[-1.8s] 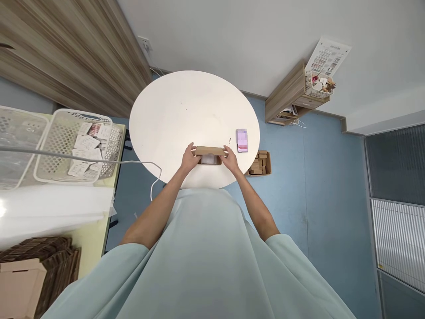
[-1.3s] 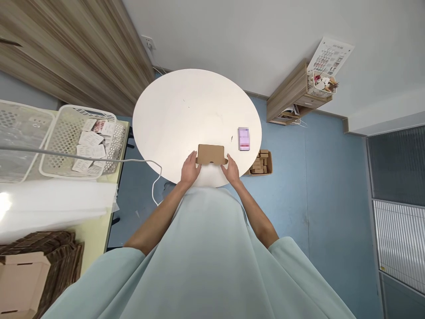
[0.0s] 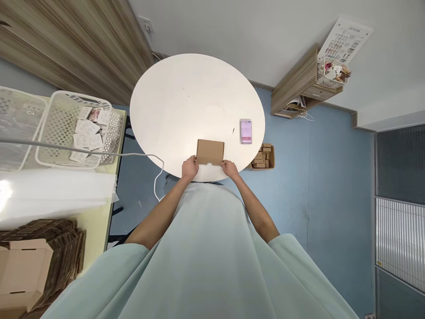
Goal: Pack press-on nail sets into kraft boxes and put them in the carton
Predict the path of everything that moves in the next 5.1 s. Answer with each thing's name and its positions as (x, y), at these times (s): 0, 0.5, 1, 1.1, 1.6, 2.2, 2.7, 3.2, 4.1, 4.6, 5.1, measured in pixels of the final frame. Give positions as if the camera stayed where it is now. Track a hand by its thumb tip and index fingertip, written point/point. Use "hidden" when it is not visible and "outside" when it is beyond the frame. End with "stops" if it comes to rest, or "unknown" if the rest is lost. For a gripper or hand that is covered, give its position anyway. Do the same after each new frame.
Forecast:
small kraft box: (211, 152) (211, 152) (216, 156) (216, 156) (215, 161) (216, 158) (217, 157) (218, 159) (217, 161) (234, 174) (265, 184)
left hand: (196, 163)/(199, 158) (197, 161)/(196, 153) (202, 152)/(199, 152) (202, 152)/(200, 153) (205, 156)/(202, 154) (205, 162)/(205, 162) (206, 154)/(205, 159) (207, 156)/(205, 159) (206, 161)/(204, 161) (221, 173)/(220, 177) (254, 186)/(253, 188)
right hand: (223, 164)/(220, 165) (223, 163)/(222, 157) (231, 154)/(231, 164) (231, 154)/(230, 162) (227, 158)/(226, 157) (225, 161)/(225, 161) unknown

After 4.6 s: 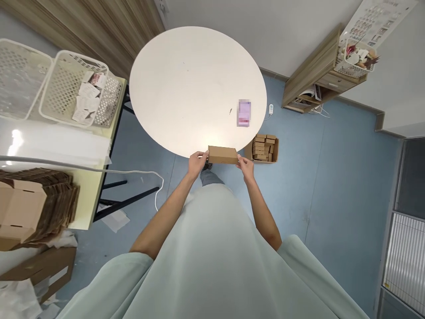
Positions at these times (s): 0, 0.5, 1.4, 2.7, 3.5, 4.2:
small kraft box: (222, 155) (256, 170) (288, 159) (265, 146) (282, 135) hidden
left hand: (209, 151)/(208, 156) (242, 170)/(241, 173) (280, 158)/(283, 155) (262, 146)/(261, 146) (277, 145)/(277, 144) (285, 146)/(285, 143)
right hand: (238, 154)/(235, 160) (269, 177)/(268, 174) (293, 164)/(290, 156) (270, 148)/(267, 145) (288, 146)/(285, 146) (297, 144)/(295, 145)

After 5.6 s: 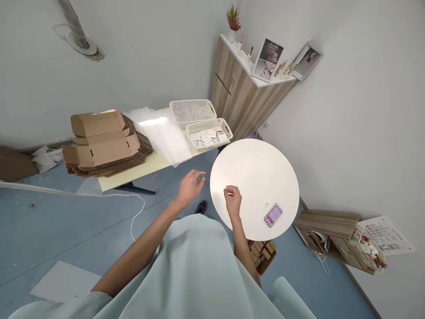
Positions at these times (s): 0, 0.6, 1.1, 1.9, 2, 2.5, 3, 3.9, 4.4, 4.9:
press-on nail card: hidden hidden hidden hidden hidden (217, 137) (241, 168) (245, 176) (242, 173) (242, 172)
left hand: (203, 178)/(206, 175) (199, 147)/(201, 144) (198, 149)/(200, 149) (211, 142)/(213, 135) (212, 143)/(213, 136) (220, 142)/(216, 137) (240, 160)/(244, 171) (244, 172)/(243, 173) (240, 170)/(241, 168) (242, 167)/(245, 174)
right hand: (227, 190)/(225, 190) (217, 168)/(216, 169) (212, 165)/(211, 167) (212, 170)/(212, 173) (213, 170)/(212, 172) (223, 171)/(222, 172) (236, 171)/(250, 162) (242, 180)/(258, 166) (239, 179)/(258, 168) (237, 176)/(257, 166)

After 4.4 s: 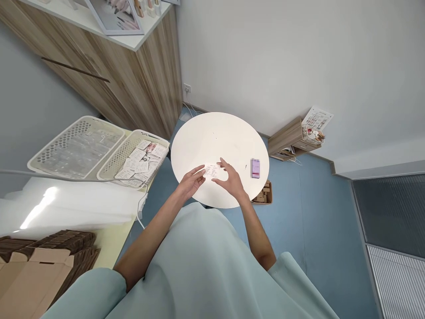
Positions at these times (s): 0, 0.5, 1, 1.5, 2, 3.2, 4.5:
press-on nail card: (211, 171) (211, 173) (208, 172) (208, 171) (209, 171) (213, 174) (217, 184)
left hand: (206, 170)/(204, 165) (206, 169)/(213, 169) (208, 174)/(205, 169) (201, 170)/(200, 166) (204, 172)/(202, 169) (208, 174)/(205, 175) (221, 182)/(215, 182)
right hand: (213, 179)/(219, 156) (209, 180)/(217, 156) (203, 179)/(202, 157) (210, 179)/(211, 155) (203, 180)/(203, 155) (208, 180)/(210, 157) (218, 189)/(221, 167)

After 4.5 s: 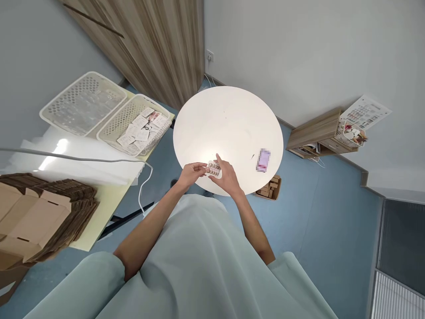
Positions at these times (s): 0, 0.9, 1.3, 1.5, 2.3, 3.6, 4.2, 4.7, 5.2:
press-on nail card: (214, 168) (194, 161) stops
clear plastic nail case: hidden hidden hidden hidden hidden (187, 153) (225, 182) (234, 181) (227, 179)
left hand: (212, 168)/(208, 167) (160, 145)/(164, 142) (126, 128)/(128, 122) (112, 116)/(105, 106) (105, 110)/(96, 107) (192, 160)/(192, 143) (230, 189)/(235, 171) (239, 188)/(234, 172) (231, 179)/(231, 177)
right hand: (210, 175)/(216, 151) (186, 163)/(189, 147) (161, 143)/(159, 145) (143, 134)/(142, 137) (135, 136)/(134, 139) (192, 157)/(199, 157) (231, 184)/(231, 182) (234, 190)/(235, 185) (224, 195)/(231, 175)

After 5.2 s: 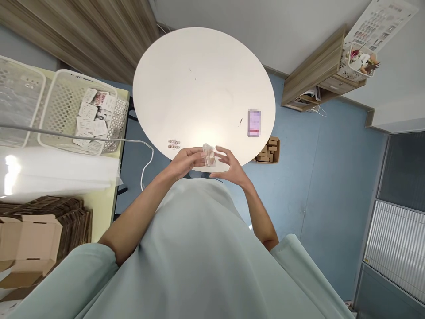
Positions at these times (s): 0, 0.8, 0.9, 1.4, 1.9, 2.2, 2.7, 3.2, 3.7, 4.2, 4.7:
press-on nail card: (174, 144) (174, 144) (174, 144) (174, 144) (174, 144) (174, 144) (173, 143) (171, 141) (165, 134) (176, 148) (182, 150)
clear plastic nail case: (209, 156) (180, 153) (177, 154) (168, 148) (169, 143) (164, 142) (142, 134) (140, 136) (166, 137) (179, 140) (185, 141)
left hand: (211, 155)/(215, 152) (178, 162)/(185, 139) (173, 162)/(183, 140) (156, 155)/(170, 139) (158, 151)/(165, 136) (157, 141)/(160, 132) (138, 136)/(139, 128) (135, 137)/(139, 131) (159, 137)/(164, 132) (171, 139)/(177, 134) (177, 141)/(183, 134)
right hand: (209, 175)/(214, 150) (177, 168)/(183, 143) (174, 168)/(180, 144) (173, 150)/(179, 145) (173, 129)/(181, 139) (176, 125)/(179, 135) (179, 149)/(182, 139) (180, 142)/(182, 140) (174, 132)/(181, 129) (184, 148)/(184, 143) (188, 146)/(190, 142)

